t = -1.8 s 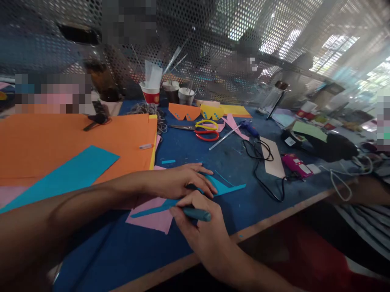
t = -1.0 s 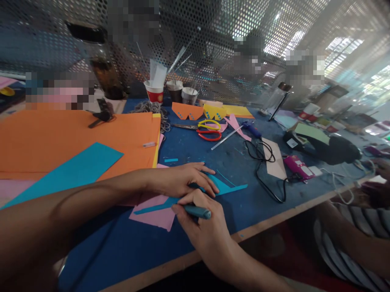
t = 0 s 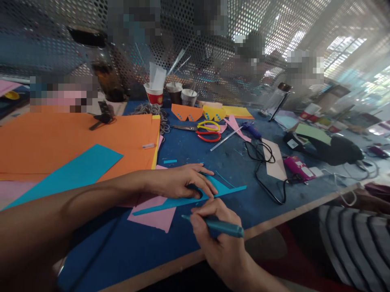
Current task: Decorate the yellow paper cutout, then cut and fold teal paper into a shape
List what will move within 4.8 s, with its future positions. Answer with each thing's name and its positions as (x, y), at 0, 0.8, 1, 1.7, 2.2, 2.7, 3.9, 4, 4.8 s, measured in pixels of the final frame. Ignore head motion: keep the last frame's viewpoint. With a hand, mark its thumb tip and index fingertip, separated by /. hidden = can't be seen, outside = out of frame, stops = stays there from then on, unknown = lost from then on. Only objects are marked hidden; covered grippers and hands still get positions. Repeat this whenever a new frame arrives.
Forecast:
teal pen: (214, 225) (266, 221) (265, 223) (260, 220) (255, 196) (253, 196) (252, 196) stops
right hand: (196, 215)/(198, 220) (252, 208)/(249, 217) (252, 210)/(248, 221) (246, 210)/(245, 218) (239, 187)/(241, 195) stops

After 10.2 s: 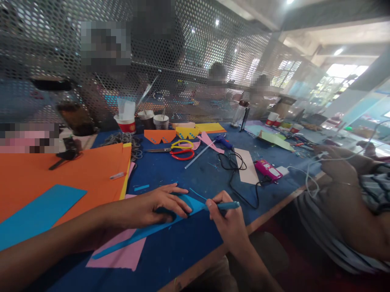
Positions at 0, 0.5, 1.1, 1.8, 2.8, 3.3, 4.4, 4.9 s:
teal pen: (222, 206) (222, 205) (220, 209) (217, 210) (236, 213) (168, 236) (163, 237) (169, 235)
right hand: (210, 199)/(213, 211) (210, 199)/(213, 209) (207, 204)/(211, 213) (205, 204)/(209, 213) (218, 204)/(220, 212) (146, 233)/(150, 239) (143, 237)/(148, 239) (148, 234)/(153, 241)

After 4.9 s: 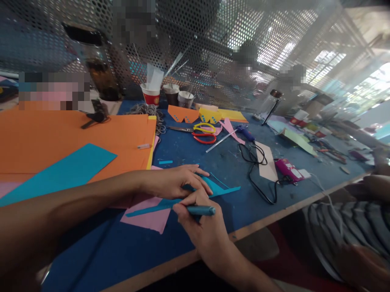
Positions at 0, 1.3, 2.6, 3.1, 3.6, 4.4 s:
teal pen: (196, 210) (270, 230) (205, 172) (203, 174) (205, 171) (197, 169)
clear pen cap: (144, 146) (144, 146) (168, 161) (172, 164) (172, 162) (176, 165)
left hand: (199, 200)/(210, 204) (200, 187)/(210, 186) (168, 159)/(164, 159) (170, 163)/(168, 163) (170, 161)/(167, 160) (174, 162)/(173, 163)
right hand: (177, 205)/(181, 212) (242, 219)/(243, 203) (201, 170)/(191, 164) (199, 171)/(190, 164) (203, 170)/(193, 164) (196, 170)/(187, 164)

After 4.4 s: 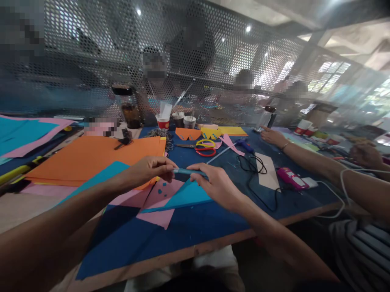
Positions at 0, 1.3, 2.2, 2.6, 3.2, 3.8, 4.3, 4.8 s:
teal pen: (190, 172) (150, 142) stops
folded teal paper triangle: (186, 195) (186, 195) (201, 183) (187, 174) (189, 173) (194, 172) (193, 171) (188, 175)
clear pen cap: (176, 170) (139, 143) (142, 145) stops
left hand: (176, 169)/(176, 172) (143, 141)/(141, 139) (213, 216)/(213, 209) (214, 205)/(210, 204) (210, 195)/(206, 202) (211, 199)/(209, 202) (207, 195)/(201, 204) (207, 201)/(206, 206)
right hand: (193, 176)/(186, 171) (227, 181)/(222, 179) (232, 196)/(230, 198) (217, 205)/(214, 202) (214, 203)/(211, 202) (212, 193)/(214, 188) (227, 182)/(222, 185) (211, 199)/(208, 194)

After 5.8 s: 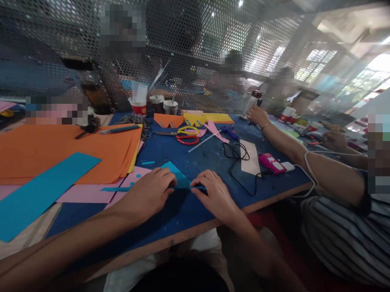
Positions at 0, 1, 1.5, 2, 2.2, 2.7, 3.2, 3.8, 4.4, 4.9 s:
right hand: (194, 188)/(191, 187) (191, 191)/(188, 187) (191, 189)/(188, 187) (191, 189)/(189, 187) (192, 190)/(189, 187) (191, 186)/(191, 190) (191, 186)/(189, 187) (191, 188)/(188, 189) (192, 186)/(190, 188) (196, 196)/(194, 195)

